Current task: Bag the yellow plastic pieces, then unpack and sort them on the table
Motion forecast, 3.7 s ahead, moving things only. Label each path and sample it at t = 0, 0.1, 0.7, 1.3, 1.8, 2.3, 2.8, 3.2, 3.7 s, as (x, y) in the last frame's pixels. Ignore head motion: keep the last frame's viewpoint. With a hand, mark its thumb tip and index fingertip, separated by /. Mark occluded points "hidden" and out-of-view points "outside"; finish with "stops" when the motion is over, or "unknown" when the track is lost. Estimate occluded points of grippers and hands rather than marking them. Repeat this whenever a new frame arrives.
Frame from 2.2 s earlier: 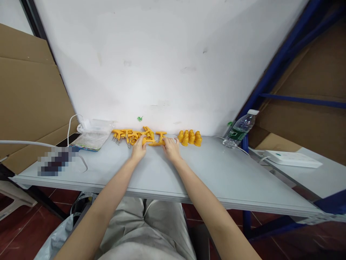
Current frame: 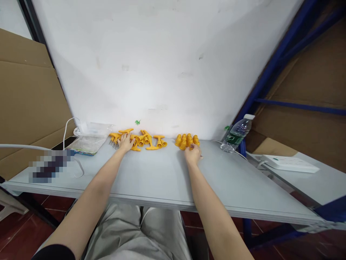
yellow T-handle corkscrew: hidden hidden (133, 136) (145, 127) (156, 134) (143, 144) stops
yellow plastic corkscrew sleeve: hidden hidden hidden (143, 134) (155, 144) (152, 148) (153, 147) (154, 148) (156, 147)
left hand: (134, 138)/(132, 134) (134, 139)/(131, 135) (137, 137)/(138, 134) (143, 136)/(142, 133) (154, 154)/(155, 152) (142, 148)/(148, 142) (142, 148)/(147, 142) (146, 149)/(149, 145) (145, 148)/(147, 143)
right hand: (188, 145)/(188, 144) (189, 145)/(189, 145) (184, 144)/(183, 141) (165, 143)/(164, 142) (153, 147)/(153, 144) (156, 151)/(152, 146) (158, 149)/(154, 145) (159, 148)/(156, 144) (162, 147)/(160, 145)

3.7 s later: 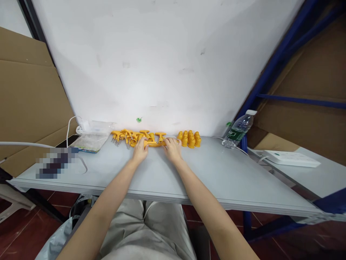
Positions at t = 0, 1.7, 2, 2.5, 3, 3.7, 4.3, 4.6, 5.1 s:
yellow T-handle corkscrew: (145, 143) (134, 140) (133, 137) (129, 127) (125, 130) (126, 132) hidden hidden hidden
yellow plastic corkscrew sleeve: (158, 144) (187, 144) (183, 144) (184, 141) stops
left hand: (147, 145)/(149, 140) (138, 140)/(139, 135) (137, 139)/(141, 139) (130, 135)/(133, 127) (129, 133)/(129, 131) (132, 135)/(135, 132) (126, 138)/(127, 137) (125, 137)/(127, 134) (133, 138)/(132, 138)
right hand: (164, 144)/(161, 142) (183, 146)/(185, 147) (179, 146)/(180, 146) (175, 147)/(175, 145) stops

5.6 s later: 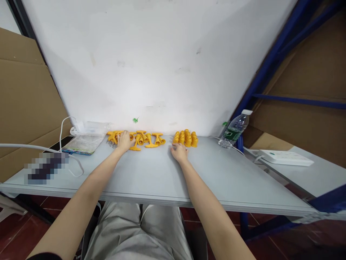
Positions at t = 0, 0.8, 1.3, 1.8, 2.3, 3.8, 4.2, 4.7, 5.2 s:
yellow T-handle corkscrew: (129, 136) (141, 142) (143, 140) (138, 140) (141, 141) (140, 143) (139, 143) (138, 144) (132, 139)
yellow plastic corkscrew sleeve: hidden (145, 144) (150, 144) (147, 144) (151, 144) (151, 144) (149, 145) (151, 145) (154, 144)
left hand: (134, 138)/(130, 136) (149, 145)/(145, 141) (142, 146)/(146, 139) (135, 142)/(141, 135) (140, 144)/(142, 136) (140, 144)/(141, 138) (138, 145)/(140, 138) (139, 145)/(139, 139) (134, 143)/(136, 139)
right hand: (172, 147)/(171, 144) (148, 136)/(142, 142) (149, 141)/(150, 142) (146, 145)/(145, 145) (152, 146)/(151, 142) (155, 145)/(151, 142) (149, 146)/(148, 144) (150, 146)/(149, 142) (154, 146)/(151, 142)

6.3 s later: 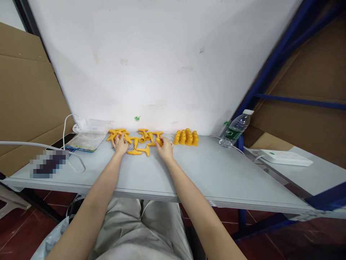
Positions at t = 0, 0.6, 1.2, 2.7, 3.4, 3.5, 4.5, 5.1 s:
yellow T-handle corkscrew: (122, 137) (121, 137) (124, 134) (126, 130) hidden hidden hidden hidden
yellow plastic corkscrew sleeve: (159, 142) (185, 138) (184, 140) (182, 142) stops
yellow T-handle corkscrew: (146, 151) (146, 151) (146, 151) (146, 151) (144, 150) (145, 151) (140, 140) (136, 137)
yellow plastic corkscrew sleeve: (138, 152) (138, 152) (138, 152) (138, 152) (138, 145) (139, 145) (148, 140) (150, 139)
left hand: (126, 141)/(124, 134) (125, 140)/(125, 134) (128, 137)/(126, 133) (124, 131)/(123, 132) (126, 138)/(127, 134) (127, 138)/(126, 133) (143, 143)/(145, 136) (135, 140)/(139, 132)
right hand: (157, 142)/(158, 139) (182, 138)/(184, 138) (183, 140)/(183, 140) (169, 140)/(168, 139) (141, 151)/(143, 151) (144, 151)/(144, 150) (153, 138)/(152, 138) (152, 142)/(152, 137)

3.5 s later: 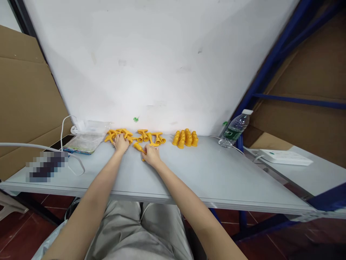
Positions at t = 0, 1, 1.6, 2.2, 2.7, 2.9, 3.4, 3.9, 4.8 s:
yellow T-handle corkscrew: (144, 152) (139, 141) (135, 138) (139, 140) (137, 140) (136, 140) (122, 132) (119, 122) (123, 133)
yellow plastic corkscrew sleeve: (138, 147) (147, 141) (149, 140) (150, 143) (149, 144) (150, 145) (158, 143) (190, 139) (187, 143)
left hand: (125, 139)/(125, 134) (142, 144)/(144, 137) (134, 141)/(137, 134) (139, 143)/(143, 137) (136, 143)/(140, 136) (135, 142)/(138, 136) (123, 135)/(127, 132) (119, 124)/(123, 124) (125, 134)/(128, 134)
right hand: (143, 153)/(143, 151) (152, 140)/(151, 139) (151, 144)/(151, 138) (153, 146)/(150, 141) (149, 146)/(148, 142) (150, 147)/(148, 143) (156, 146)/(157, 142) (188, 140)/(192, 139) (184, 140)/(186, 140)

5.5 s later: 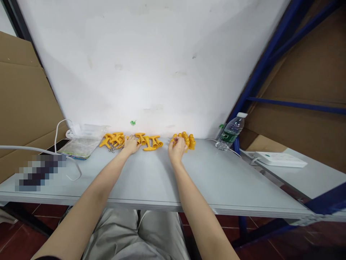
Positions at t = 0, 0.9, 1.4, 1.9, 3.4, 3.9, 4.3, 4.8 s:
yellow T-handle corkscrew: (133, 139) (144, 134) (134, 142) (138, 146) (128, 140) (127, 141) (121, 133) (121, 137)
yellow plastic corkscrew sleeve: (137, 143) (149, 143) (147, 148) (150, 147) (175, 138) (181, 141) (185, 143) (190, 146)
left hand: (140, 145)/(139, 143) (151, 151)/(152, 148) (135, 146)/(140, 139) (140, 147)/(142, 140) (128, 143)/(129, 139) (129, 142)/(131, 141) (128, 139)/(124, 132) (128, 141)/(126, 136)
right hand: (173, 142)/(173, 139) (152, 138)/(147, 144) (145, 150)/(144, 145) (155, 148)/(152, 144) (173, 138)/(177, 134) unknown

